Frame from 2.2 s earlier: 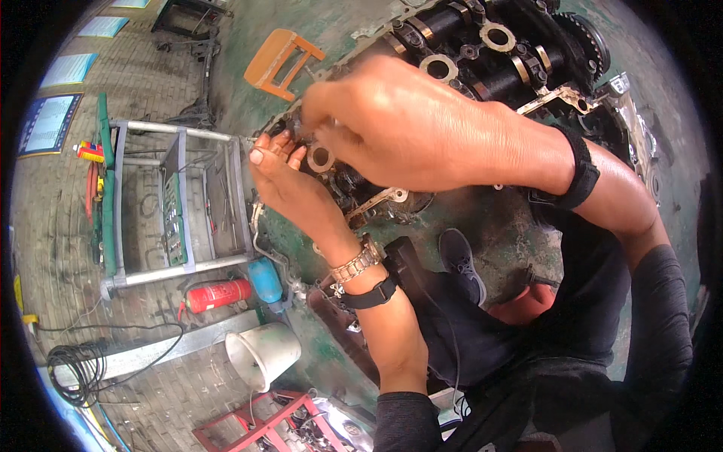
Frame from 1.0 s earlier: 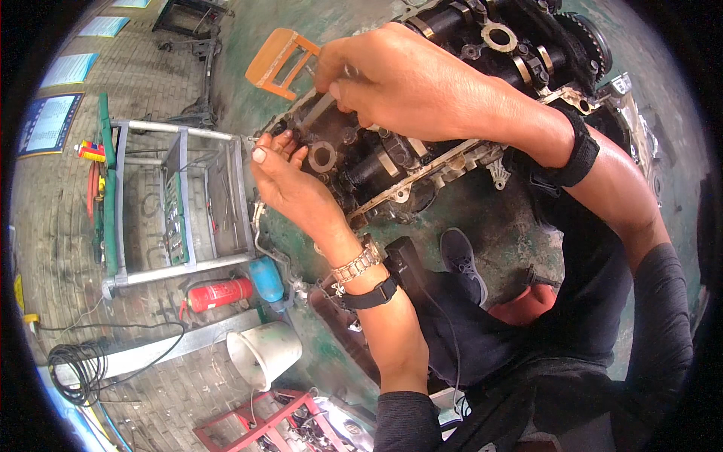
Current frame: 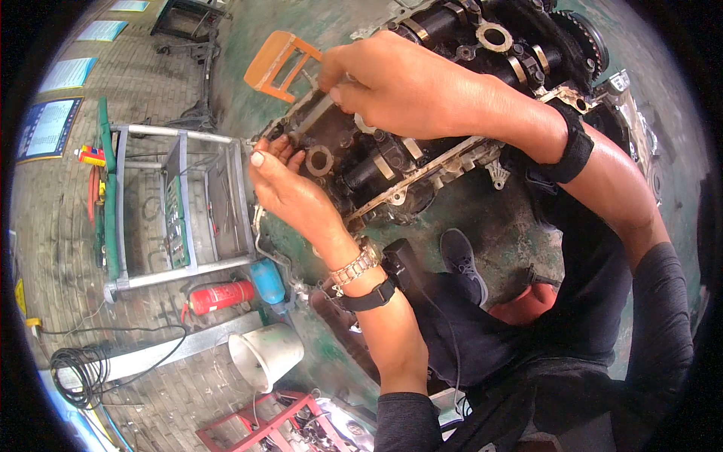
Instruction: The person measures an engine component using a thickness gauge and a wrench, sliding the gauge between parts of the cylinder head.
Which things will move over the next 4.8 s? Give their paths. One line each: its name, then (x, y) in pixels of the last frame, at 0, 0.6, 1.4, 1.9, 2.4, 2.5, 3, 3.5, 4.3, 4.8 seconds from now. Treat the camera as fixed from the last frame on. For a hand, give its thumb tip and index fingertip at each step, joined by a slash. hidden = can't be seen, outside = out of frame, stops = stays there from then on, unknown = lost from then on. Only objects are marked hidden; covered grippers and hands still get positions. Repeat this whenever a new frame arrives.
silver combination wrench: (322, 106) (308, 135) (308, 153) (312, 150) (309, 150) (309, 149) (316, 152) stops
left hand: (251, 155)/(269, 136) (255, 152)/(269, 137) (252, 151)/(271, 137) (270, 144)/(274, 137) (275, 144)/(274, 136) stops
right hand: (344, 88)/(334, 81) (338, 145)/(345, 127) (360, 202)/(342, 176) (361, 194)/(348, 173) (356, 193)/(346, 178) (356, 191)/(346, 175) (358, 192)/(350, 175) (363, 195)/(354, 179) (363, 193)/(354, 177) (372, 190)/(325, 156)

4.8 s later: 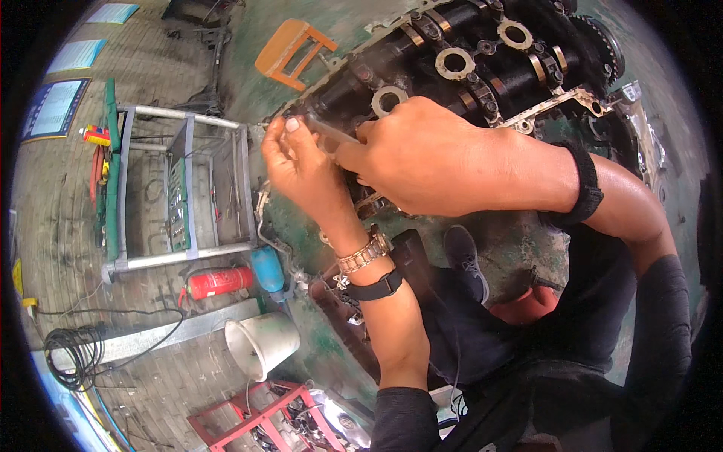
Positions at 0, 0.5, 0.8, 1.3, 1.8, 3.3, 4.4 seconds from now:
right hand: (388, 176)/(342, 138) (388, 171)/(347, 136) (384, 175)/(344, 139) (389, 178)/(346, 142) (389, 178)/(353, 143) (388, 180)/(366, 155) (388, 180)/(374, 160)

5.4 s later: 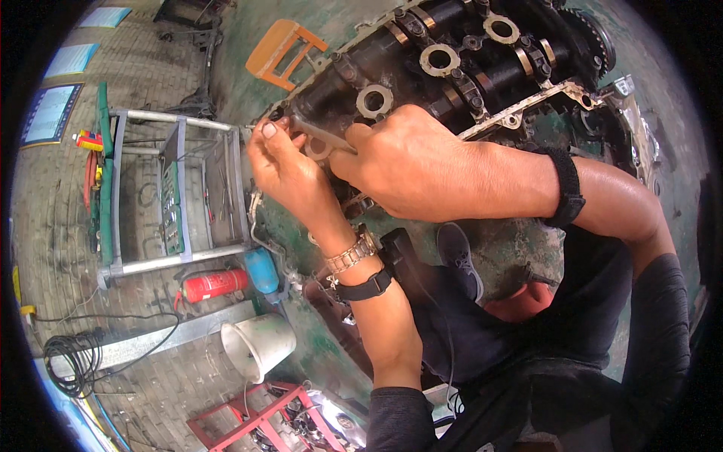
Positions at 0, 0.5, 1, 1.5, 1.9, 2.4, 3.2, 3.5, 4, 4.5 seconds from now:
silver combination wrench: (329, 138) (328, 138) (327, 137) (328, 138) (329, 137) (329, 138) (324, 142) (330, 150) (322, 154) (362, 79)
left hand: (265, 125)/(275, 118) (263, 126)/(278, 118) (263, 127)/(276, 118) (255, 130)/(274, 117) (249, 137)/(271, 118) (249, 136)/(271, 118) (248, 137)/(271, 118) (259, 135)/(283, 117) (267, 130)/(290, 114) (254, 150)/(280, 117)
right hand: (375, 181)/(365, 163) (373, 181)/(365, 162) (374, 182)/(367, 164) (376, 180)/(369, 165) (376, 181)/(370, 166) (376, 181)/(371, 166) (372, 191)/(365, 173) (365, 199)/(364, 183) (363, 171)/(337, 160) (382, 43)/(374, 53)

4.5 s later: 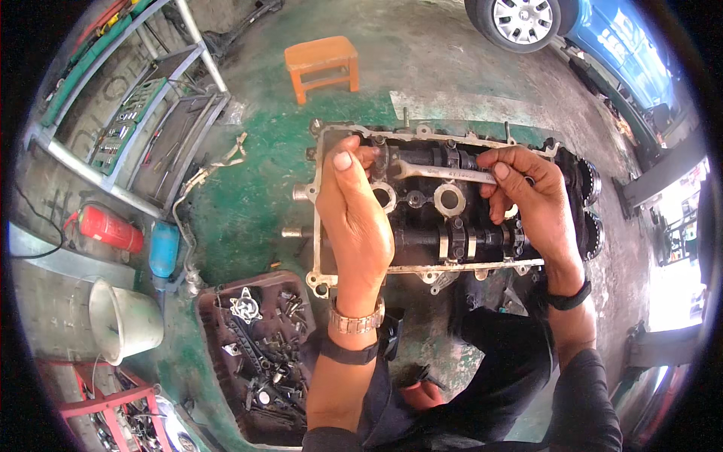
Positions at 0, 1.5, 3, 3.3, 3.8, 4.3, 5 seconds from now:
silver combination wrench: (454, 174) (432, 192) (448, 160) (446, 163) (446, 166) (444, 173) (387, 218)
right hand: (496, 167)/(478, 164) (460, 218)/(452, 188) (492, 152)/(476, 150) (487, 156)/(471, 155) (487, 163)/(470, 161) (473, 175)/(460, 169) (392, 308)/(393, 286)

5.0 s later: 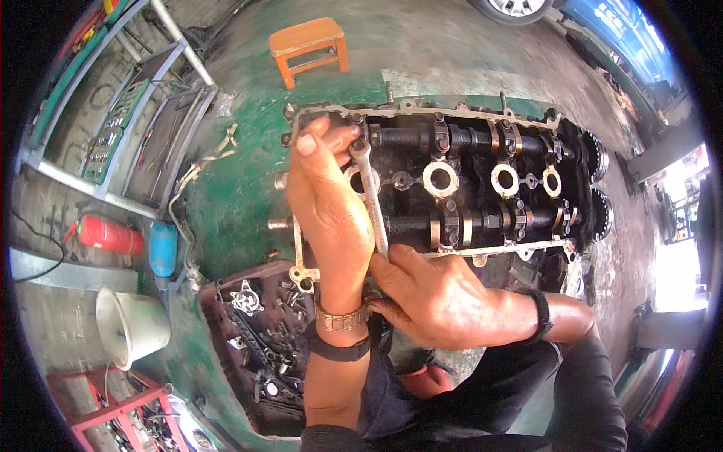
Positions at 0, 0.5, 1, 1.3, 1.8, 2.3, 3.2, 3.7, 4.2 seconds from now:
silver combination wrench: (373, 203) (416, 179) (419, 133) (423, 138) (439, 162) (408, 172) (454, 165) (449, 143) (430, 158)
left hand: (305, 144)/(333, 122) (295, 131)/(327, 118) (273, 124)/(313, 112) (274, 115)/(314, 111) (270, 126)/(312, 118) (268, 128)/(307, 118) (266, 125)/(311, 117) (274, 118)/(314, 115) (281, 123)/(313, 115)
right hand: (383, 301)/(383, 278) (425, 238)/(433, 206) (479, 119)/(466, 131) (459, 128)/(447, 140) (464, 184)/(450, 170) (421, 229)/(423, 196) (452, 172)/(441, 172) (484, 141)/(447, 142) (449, 163)/(444, 142)

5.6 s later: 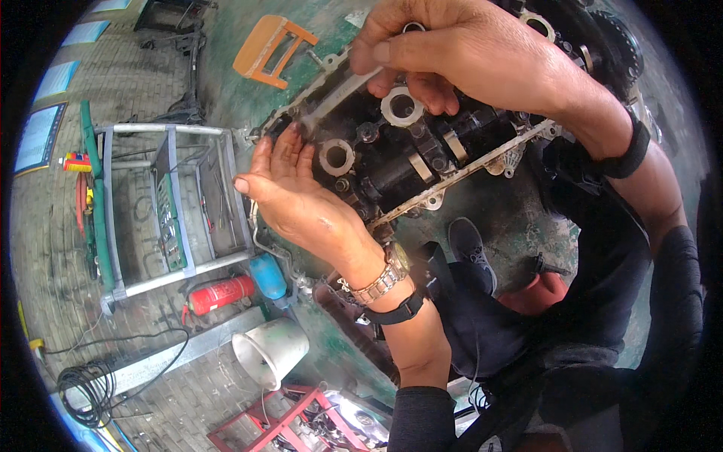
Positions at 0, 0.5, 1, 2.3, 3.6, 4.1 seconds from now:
silver combination wrench: (349, 86) (351, 104) (347, 153) (353, 86) (354, 101) (349, 148)
right hand: (389, 51)/(373, 75) (382, 91)/(373, 94) (403, 214)/(362, 169) (374, 57)/(366, 69) (378, 95)/(364, 77) (406, 202)/(367, 156)

